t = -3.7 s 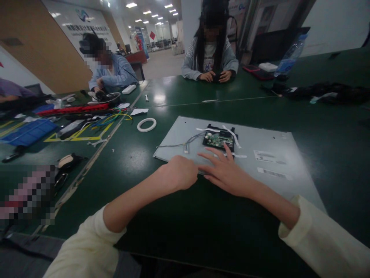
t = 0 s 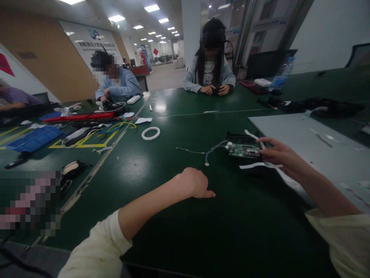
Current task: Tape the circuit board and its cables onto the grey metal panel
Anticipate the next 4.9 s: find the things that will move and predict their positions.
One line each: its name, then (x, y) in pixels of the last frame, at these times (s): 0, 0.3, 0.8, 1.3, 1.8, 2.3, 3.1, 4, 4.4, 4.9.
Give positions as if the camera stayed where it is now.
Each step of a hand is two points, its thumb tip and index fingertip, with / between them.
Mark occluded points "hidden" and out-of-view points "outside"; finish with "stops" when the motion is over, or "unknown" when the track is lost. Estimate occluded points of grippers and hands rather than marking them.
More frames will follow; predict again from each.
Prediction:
green circuit board with black bracket and cables: (243, 150) (226, 160) (223, 163) (228, 166) (226, 166) (223, 162) (215, 159) (214, 160) (214, 159) (210, 158)
white tape strip: (257, 164) (243, 174) (239, 178) (239, 181) (240, 177) (236, 170) (226, 172) (228, 170) (228, 165) (233, 168)
left hand: (216, 197)/(195, 194) (216, 197)/(195, 195) (214, 198)/(195, 193) (229, 170)/(229, 158) (227, 176)/(230, 158) (224, 171)/(226, 157) (218, 166)/(217, 157) (218, 166)/(217, 157) (217, 156)/(221, 153) (226, 166)/(225, 168)
right hand: (259, 150)/(257, 142) (240, 158)/(237, 146) (238, 159)/(235, 149) (236, 163)/(230, 152) (238, 160)/(231, 150) (238, 156)/(232, 146) (229, 172)/(227, 169) (230, 167)/(228, 171) (233, 163)/(232, 168) (233, 164)/(232, 168)

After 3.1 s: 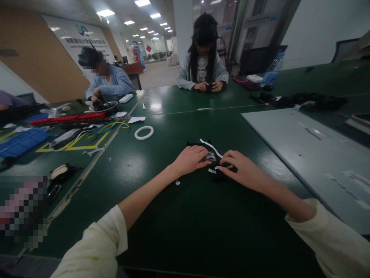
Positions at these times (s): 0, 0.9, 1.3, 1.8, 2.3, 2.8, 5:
left hand: (211, 163)/(210, 154) (210, 163)/(210, 155) (210, 154)/(213, 150) (218, 163)/(217, 165) (218, 169)/(218, 167) (216, 169)/(218, 164) (216, 169)/(220, 162)
right hand: (221, 169)/(220, 166) (222, 164)/(220, 168) (224, 160)/(224, 164) (225, 161)/(224, 164) (223, 165)/(228, 169) (225, 166)/(226, 169) unknown

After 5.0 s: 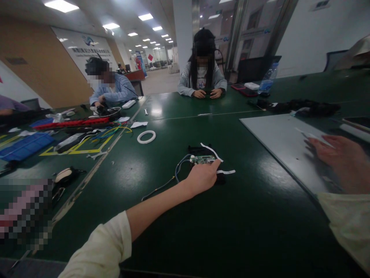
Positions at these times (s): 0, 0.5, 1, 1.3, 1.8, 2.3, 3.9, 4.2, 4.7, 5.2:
long white tape strip: hidden hidden hidden (212, 155) (205, 169) (202, 169) (187, 156) (186, 155) (186, 153) (180, 148)
white tape strip: (225, 172) (225, 172) (225, 172) (225, 172) (225, 172) (225, 172) (225, 172) (222, 172) (222, 171) (219, 161)
left hand: (217, 172)/(221, 165) (218, 172)/(220, 165) (218, 172)/(221, 164) (216, 172)/(220, 163) (217, 177)/(219, 173) (218, 176)/(221, 167) (205, 172)/(205, 149) (205, 172)/(204, 150) (205, 171)/(204, 152) (200, 164)/(200, 149)

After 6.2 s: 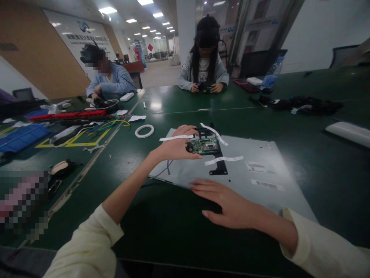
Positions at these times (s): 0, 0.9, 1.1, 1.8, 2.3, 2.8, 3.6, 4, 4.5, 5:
green circuit board with black bracket and cables: (203, 145) (205, 161) (205, 161) (202, 159) (203, 159) (205, 157) (209, 159) (207, 161) (208, 163) (210, 166)
grey metal panel: (228, 164) (213, 167) stops
long white tape strip: (176, 137) (186, 151) (185, 151) (183, 151) (184, 151) (190, 149) (194, 151) stops
white tape strip: (224, 159) (222, 174) (222, 174) (220, 172) (220, 171) (217, 174) stops
left hand: (201, 159)/(200, 138) (203, 172)/(205, 150) (202, 173)/(205, 147) (201, 171)/(202, 144) (201, 171)/(202, 144) (210, 157)/(210, 137) (207, 152)/(208, 142) (208, 153)/(209, 146) stops
right hand: (206, 217)/(191, 190) (210, 228)/(189, 205) (209, 226)/(188, 205) (210, 226)/(188, 205) (209, 225)/(188, 205) (208, 225)/(187, 206) (207, 223)/(187, 209) (217, 165)/(207, 158) (220, 165)/(214, 151) (219, 170)/(212, 154)

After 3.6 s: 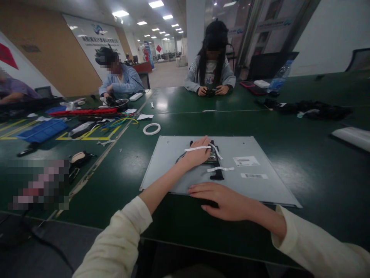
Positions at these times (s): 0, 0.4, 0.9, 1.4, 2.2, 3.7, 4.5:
left hand: (209, 150)/(211, 141) (210, 151)/(212, 145) (210, 151)/(211, 145) (210, 150)/(211, 146) (208, 151)/(210, 148) stops
right hand: (205, 210)/(188, 197) (217, 161)/(209, 154) (221, 162)/(216, 149) (219, 166)/(214, 151) (218, 171)/(214, 156) (226, 161)/(220, 155) (222, 161)/(216, 158)

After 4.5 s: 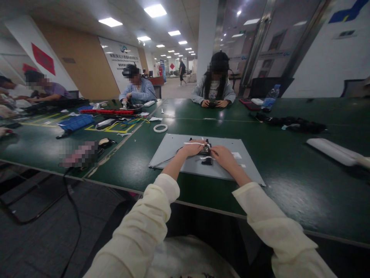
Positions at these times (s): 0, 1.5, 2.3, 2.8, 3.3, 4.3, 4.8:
right hand: (212, 152)/(209, 151) (214, 152)/(211, 152) (214, 152)/(211, 152) (214, 152)/(211, 152) (215, 152)/(211, 151) (217, 154)/(215, 155) (198, 163)/(198, 162)

